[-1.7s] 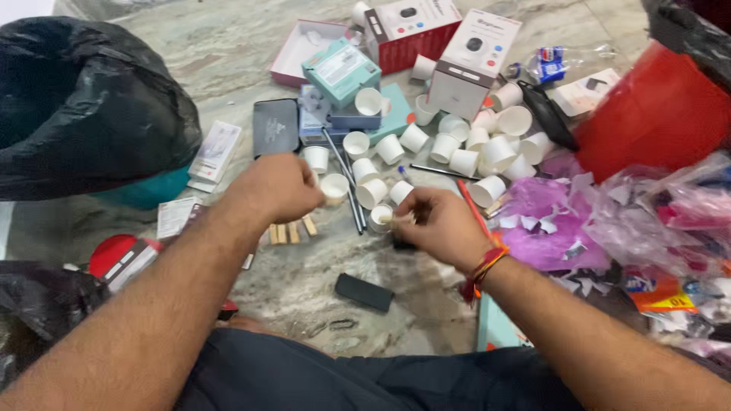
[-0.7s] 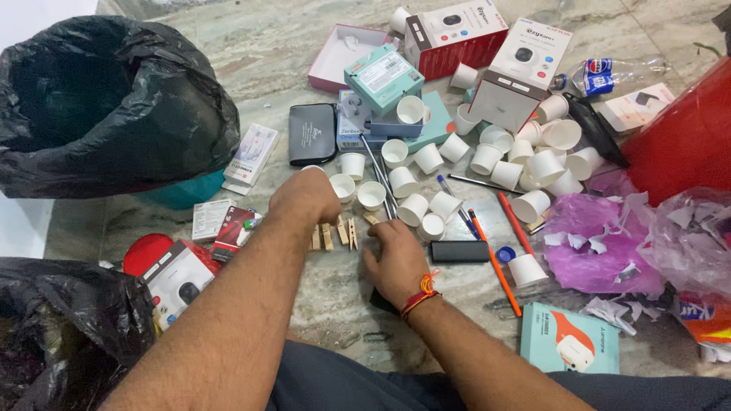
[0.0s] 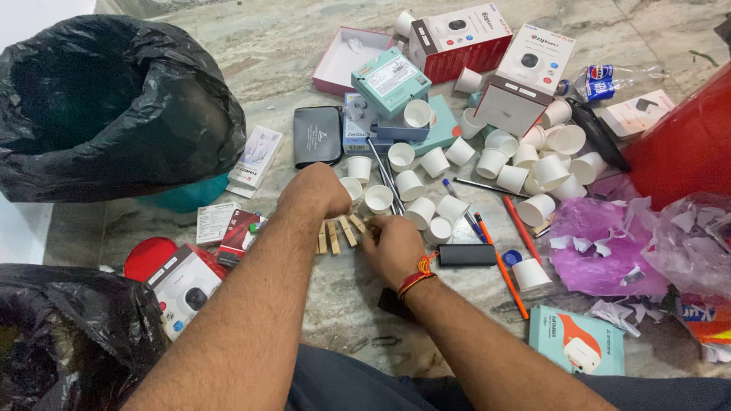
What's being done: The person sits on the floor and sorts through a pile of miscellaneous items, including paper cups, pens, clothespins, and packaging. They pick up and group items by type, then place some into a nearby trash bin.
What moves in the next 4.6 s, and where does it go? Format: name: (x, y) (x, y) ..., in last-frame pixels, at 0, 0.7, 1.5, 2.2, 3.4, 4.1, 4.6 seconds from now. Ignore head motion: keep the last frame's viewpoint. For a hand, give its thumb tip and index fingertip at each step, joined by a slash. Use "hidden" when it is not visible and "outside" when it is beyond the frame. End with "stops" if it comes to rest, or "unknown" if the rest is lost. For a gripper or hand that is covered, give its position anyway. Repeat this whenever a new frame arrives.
black rectangular box: (466, 256) (466, 256) (466, 256) (426, 264) (479, 115) (466, 114) (458, 113)
wooden clothespin: (359, 225) (377, 223) stops
white paper cup: (417, 113) (417, 113) (417, 113) (417, 113) (417, 113) (417, 109) (472, 139)
left hand: (343, 213)/(329, 200) (348, 210)/(334, 198) (374, 219)/(354, 204) (397, 244)/(384, 235) (388, 163)/(352, 102) (359, 160)/(336, 119) (348, 164)/(339, 136)
right hand: (364, 238)/(368, 228) (384, 233)/(384, 223) (475, 241)/(474, 230) (432, 288)/(438, 262) (474, 136)/(490, 114) (424, 135)/(419, 109) (483, 144)/(487, 135)

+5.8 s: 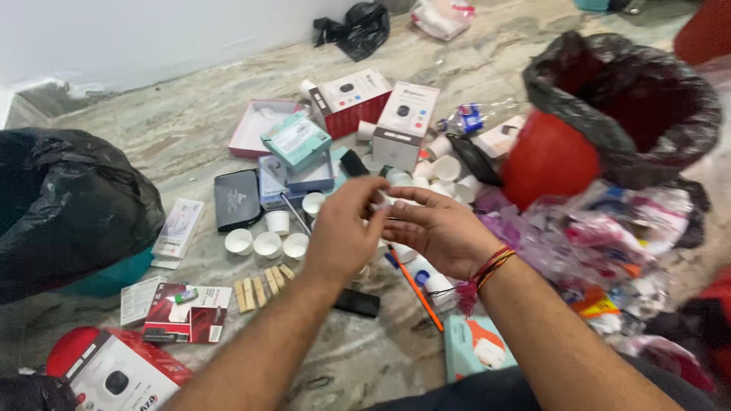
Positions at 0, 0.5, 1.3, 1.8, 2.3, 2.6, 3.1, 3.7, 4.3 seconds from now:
orange pencil: (416, 289) (416, 289) (416, 289) (416, 289) (416, 289) (411, 282) (385, 244) (382, 262) hidden
white paper cup: (440, 290) (440, 290) (417, 235) (402, 256) (345, 217) (345, 217) hidden hidden hidden
left hand: (383, 211)/(382, 185) (365, 282)/(376, 237) (340, 253)/(333, 235) (343, 254)/(335, 238) (342, 255)/(333, 241) (343, 257)/(335, 244) (351, 270)/(359, 251) (353, 282)/(367, 267) (307, 273)/(296, 268)
right hand: (404, 202)/(393, 195) (540, 205)/(548, 194) (409, 237)/(418, 221) (410, 253)/(405, 237) (406, 245)/(410, 243) (407, 272)/(414, 269) (391, 254)/(396, 251) (390, 275)/(394, 267) (380, 263)/(386, 252)

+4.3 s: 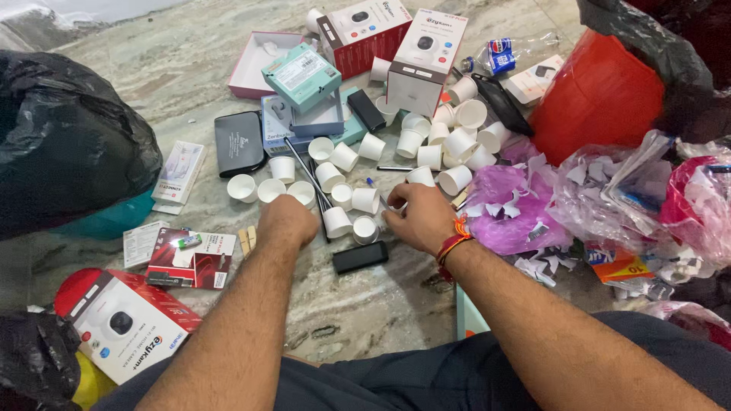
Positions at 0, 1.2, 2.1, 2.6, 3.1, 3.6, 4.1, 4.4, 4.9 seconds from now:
bunch of dark pencils: (312, 186) (301, 183) (298, 176) (305, 188) (324, 190) (418, 202) (362, 171) (375, 162) (311, 121)
orange pencil: hidden hidden hidden (412, 212) (417, 204) (394, 140) (353, 149) (367, 149) (317, 137)
white paper cup: (364, 229) (371, 216) (341, 192) (341, 192) hidden hidden hidden hidden hidden
left hand: (308, 225)/(297, 220) (322, 216)/(313, 221) (316, 218)/(310, 217) (315, 217)/(309, 220) (322, 199)/(315, 218) (407, 213)/(387, 230) (355, 143)/(368, 153) (367, 138)/(377, 140) (329, 141)/(333, 133)
right hand: (386, 216)/(393, 205) (367, 223)/(377, 201) (392, 217)/(402, 212) (427, 226)/(441, 214) (415, 197)/(407, 203) (397, 173)/(398, 174) (376, 189)/(381, 178) (421, 172)/(386, 180) (406, 191)/(401, 176)

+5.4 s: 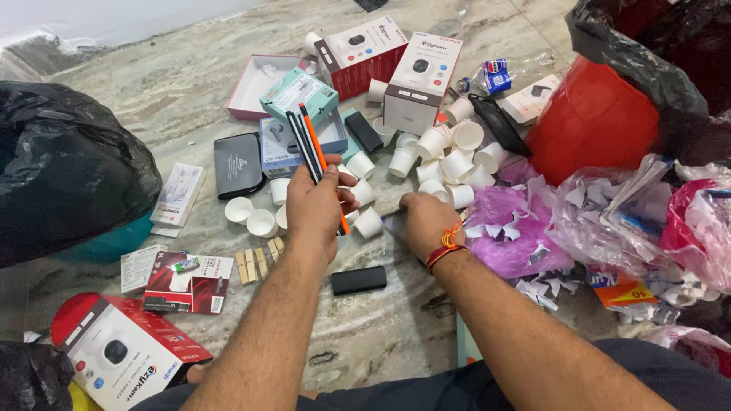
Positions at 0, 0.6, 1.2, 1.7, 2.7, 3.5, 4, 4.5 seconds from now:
bunch of dark pencils: (308, 158) (327, 159) (336, 177) (335, 176) (330, 183) (365, 198) (344, 187) (341, 183)
orange pencil: (323, 166) (341, 167) (346, 176) (340, 158) (336, 164) hidden hidden hidden
red pen: hidden (446, 261) (446, 261) (446, 261) (393, 246) (370, 182) (352, 178) (349, 171)
blue-capped ballpoint pen: (397, 257) (397, 257) (397, 257) (397, 257) (382, 248) (367, 183) (353, 174) (338, 166)
black striped pencil: (392, 213) (411, 151) (349, 186) hidden hidden hidden hidden hidden
wooden clothespin: (457, 238) (457, 238) (457, 238) (457, 238) (457, 238) (457, 238) (457, 238) (427, 222)
left hand: (331, 167)/(338, 162) (348, 168)/(353, 158) (353, 175)/(359, 166) (353, 178)/(358, 177) (355, 177)/(350, 188) (382, 186)/(386, 184) (362, 178)/(361, 183) (361, 172)/(357, 177)
right hand: (411, 214)/(404, 208) (411, 144)/(417, 138) (365, 213)/(364, 200) (459, 230)/(452, 230) (405, 258)/(405, 246) (381, 224)/(364, 207) (459, 229)/(459, 211) (426, 227)/(425, 211)

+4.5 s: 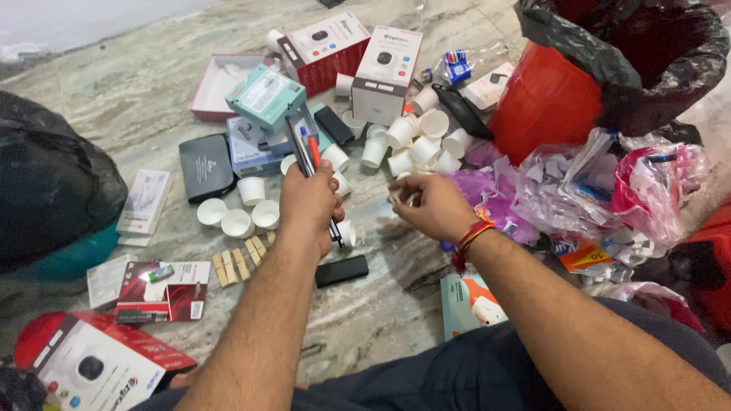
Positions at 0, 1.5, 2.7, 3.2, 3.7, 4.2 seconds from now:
bunch of dark pencils: (308, 171) (223, 185) (290, 176) (302, 182) stops
red pen: (315, 154) (219, 169) (312, 168) (324, 175) stops
blue-capped ballpoint pen: (305, 137) (223, 155) (304, 142) (319, 151) stops
wooden clothespin: (395, 198) (290, 231) hidden hidden hidden hidden
purple plastic bag: (493, 200) (493, 200) (475, 192) (489, 184) (485, 180) (478, 186)
left hand: (327, 159)/(324, 164) (243, 182)/(241, 184) (318, 177)/(311, 182) (327, 186)/(320, 189) stops
right hand: (396, 208)/(393, 194) (294, 243)/(309, 246) (446, 210)/(444, 205) (437, 235)/(432, 221) (458, 206)/(468, 202) (441, 213)/(458, 215)

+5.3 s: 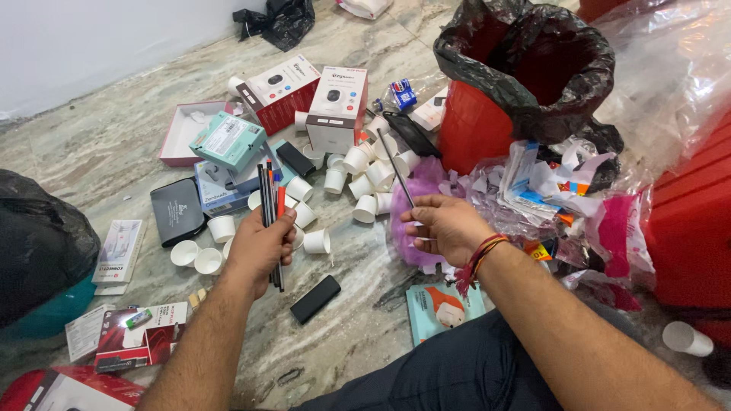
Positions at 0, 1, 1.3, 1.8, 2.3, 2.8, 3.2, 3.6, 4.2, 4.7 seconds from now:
bunch of dark pencils: (270, 217) (268, 219) (263, 211) (284, 221) (301, 224) (304, 226) (301, 226) (314, 236) (305, 232) (318, 235)
orange pencil: hidden (288, 220) (290, 214) (294, 204) (298, 194) (307, 203) (312, 198) (314, 206) (317, 216) (330, 225)
red pen: (281, 205) (277, 204) (281, 204) (288, 205) (318, 211) (334, 216) (330, 222) (338, 212) (340, 209) (335, 217)
blue-capped ballpoint pen: hidden (275, 202) (275, 198) (274, 192) (287, 192) hidden hidden hidden (329, 246) hidden
dark gray pencil: (396, 169) (283, 237) hidden hidden hidden hidden hidden hidden hidden hidden
left hand: (293, 210)/(290, 218) (285, 200)/(285, 190) (280, 187)/(282, 201) (290, 203)/(298, 192) (312, 211)/(330, 205) (314, 214)/(328, 220) (312, 211)/(324, 207) (325, 219)/(339, 215) (313, 213)/(323, 207) (326, 215)/(337, 207)
right hand: (413, 208)/(410, 204) (317, 253)/(317, 254) (297, 265)/(301, 266) (326, 227)/(301, 251) (323, 230)/(316, 240) (330, 236)/(326, 239) (326, 240)/(322, 252) (326, 224)/(318, 242) (333, 226)/(325, 240) (331, 235)/(321, 252)

